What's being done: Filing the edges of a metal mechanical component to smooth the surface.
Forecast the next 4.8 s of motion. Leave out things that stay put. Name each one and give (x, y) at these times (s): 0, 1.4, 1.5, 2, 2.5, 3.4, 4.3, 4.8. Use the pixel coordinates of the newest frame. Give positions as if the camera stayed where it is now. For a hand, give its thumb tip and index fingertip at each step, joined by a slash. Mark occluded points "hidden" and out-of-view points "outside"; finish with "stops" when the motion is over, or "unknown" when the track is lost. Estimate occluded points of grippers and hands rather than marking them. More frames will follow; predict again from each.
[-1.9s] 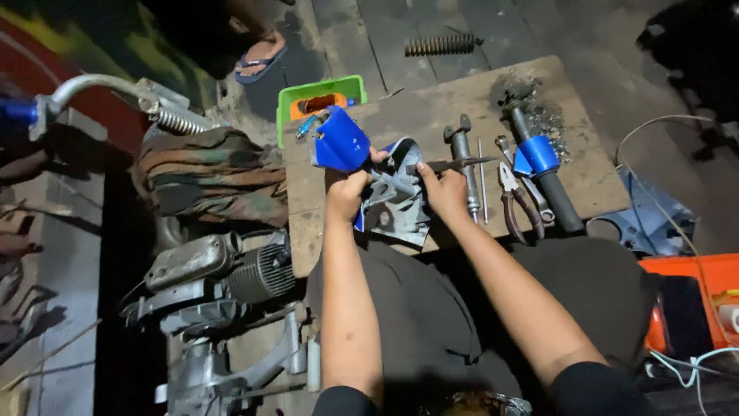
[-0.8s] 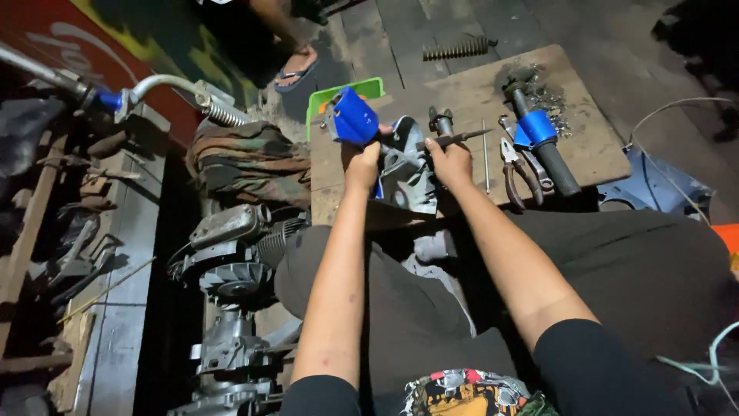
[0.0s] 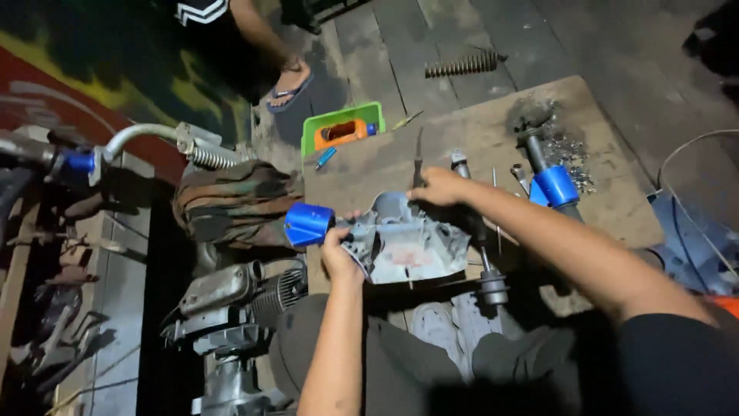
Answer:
grey metal handlebar housing with blue end: (396, 240) (397, 219) (396, 211) (396, 205) (392, 209) stops
dark metal hand file: (418, 165) (389, 148) (384, 141) (396, 126) (411, 122) (397, 149) (395, 149) (394, 154)
left hand: (347, 214)/(349, 215) (372, 186)/(361, 190) (380, 180)/(370, 198) (368, 180)/(354, 193) (365, 183)/(349, 195) (360, 195)/(347, 202) (360, 193)/(346, 197) (364, 191)/(350, 199)
right hand: (408, 194)/(422, 194) (392, 171)/(402, 167) (389, 163)/(399, 159) (394, 154)/(399, 149) (400, 143)/(405, 140) (384, 164)/(384, 160) (382, 169)/(385, 162) (381, 172)/(389, 171)

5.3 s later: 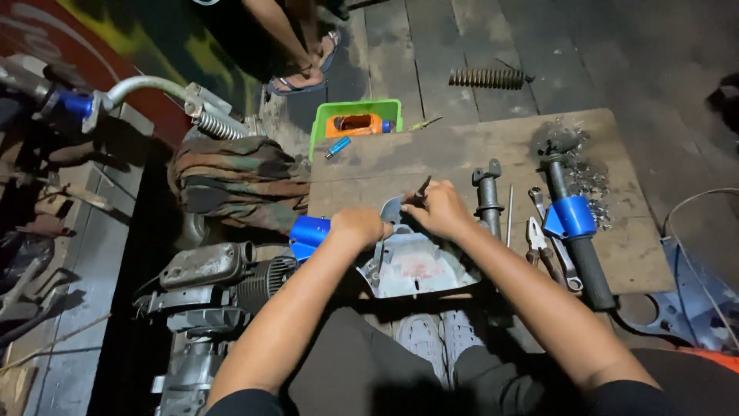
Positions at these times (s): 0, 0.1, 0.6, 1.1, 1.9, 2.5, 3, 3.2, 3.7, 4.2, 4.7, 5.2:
dark metal hand file: (417, 195) (416, 197) (419, 216) (415, 225) (422, 206) (426, 198) stops
right hand: (405, 208)/(408, 205) (402, 208)/(408, 207) (411, 225)/(411, 218) (415, 236)/(405, 218) (408, 211)/(409, 205) (404, 202)/(407, 197) (405, 204)/(409, 199) (406, 202)/(408, 197) (408, 203)/(410, 198) (402, 210)/(408, 203) (407, 214)/(408, 207) (403, 207)/(406, 201)

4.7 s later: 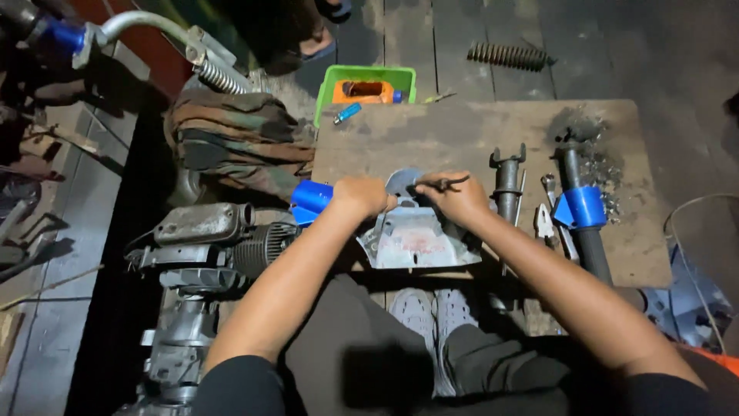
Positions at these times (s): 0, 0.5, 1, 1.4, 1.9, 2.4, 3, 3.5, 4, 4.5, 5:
right hand: (421, 190)/(422, 183) (418, 182)/(421, 176) (418, 184)/(422, 179) (420, 185)/(421, 179) (421, 186)/(422, 178) (418, 175)/(422, 171) (423, 176)/(420, 171) (426, 183)/(424, 178) (425, 176)/(425, 170) (424, 190)/(422, 186) (426, 181)/(423, 177)

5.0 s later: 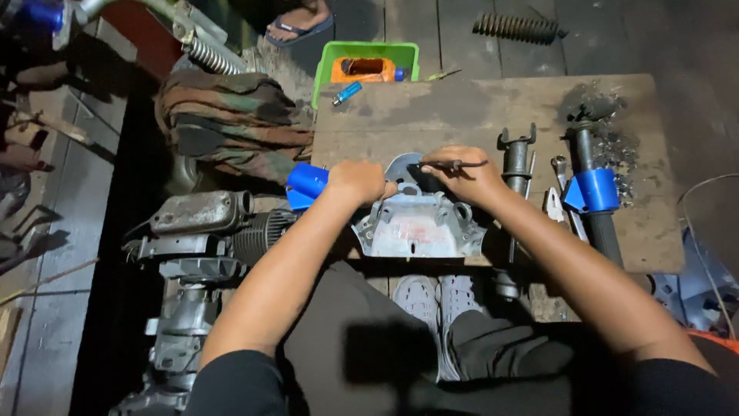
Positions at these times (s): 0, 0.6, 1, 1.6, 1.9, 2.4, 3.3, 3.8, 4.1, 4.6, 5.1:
dark metal hand file: (451, 164) (451, 164) (455, 139) (438, 147) (441, 138) (437, 136) (443, 151) (446, 146) (438, 145) stops
left hand: (392, 183)/(370, 187) (393, 182)/(370, 188) (398, 187)/(376, 189) (399, 182)/(384, 187) (400, 183)/(391, 193) stops
right hand: (426, 168)/(424, 165) (424, 167)/(426, 164) (435, 145)/(464, 172) (433, 163)/(458, 176) (434, 158)/(459, 170) (433, 157)/(455, 165) (432, 171)/(450, 183) (434, 176)/(452, 180) (433, 171)/(452, 175) (432, 172)/(453, 174) (430, 164)/(451, 169)

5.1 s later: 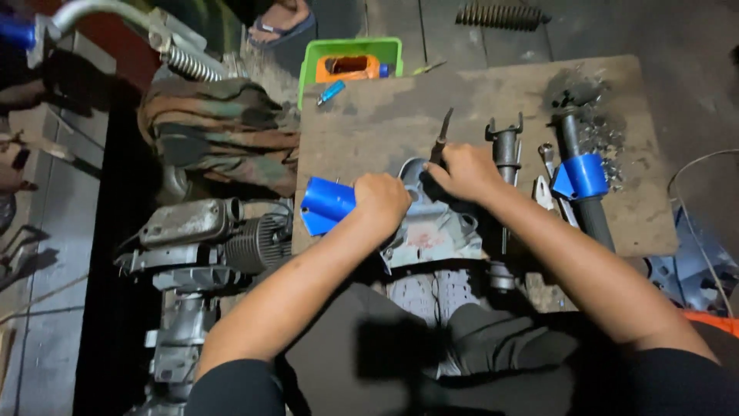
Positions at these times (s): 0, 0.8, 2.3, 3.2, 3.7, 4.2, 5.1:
dark metal hand file: (440, 142) (446, 142) (442, 142) (453, 150) (460, 134) (444, 150) (443, 150)
right hand: (430, 166)/(451, 169) (429, 156)/(450, 168) (429, 156)/(456, 170) (435, 162)/(442, 171) (440, 146)/(448, 151) (426, 165)/(433, 159) (424, 167)/(434, 164)

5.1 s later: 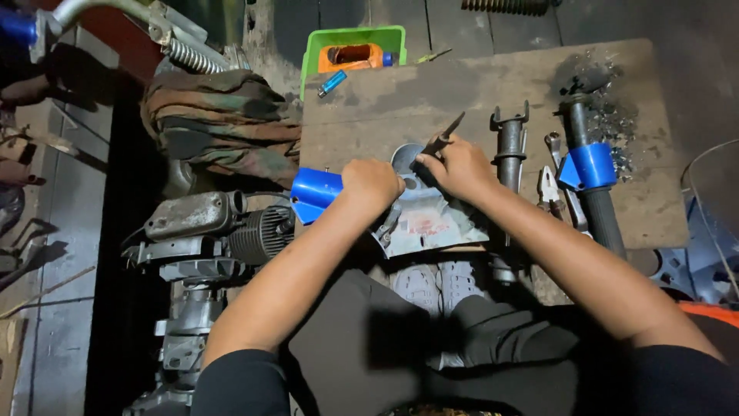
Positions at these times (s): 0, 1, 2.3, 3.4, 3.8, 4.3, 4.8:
dark metal hand file: (441, 140) (442, 140) (432, 155) (435, 167) (439, 151) (438, 169) (433, 157)
left hand: (394, 174)/(380, 182) (393, 172)/(379, 180) (391, 176)/(369, 180) (396, 185)/(372, 191) (393, 178)/(363, 187) (391, 177)/(366, 183) (389, 178)/(365, 179)
right hand: (422, 158)/(433, 155) (422, 157)/(433, 153) (421, 166)/(427, 164) (417, 168)/(425, 167) (422, 155)/(427, 159) (423, 166)/(423, 158) (415, 172)/(425, 167)

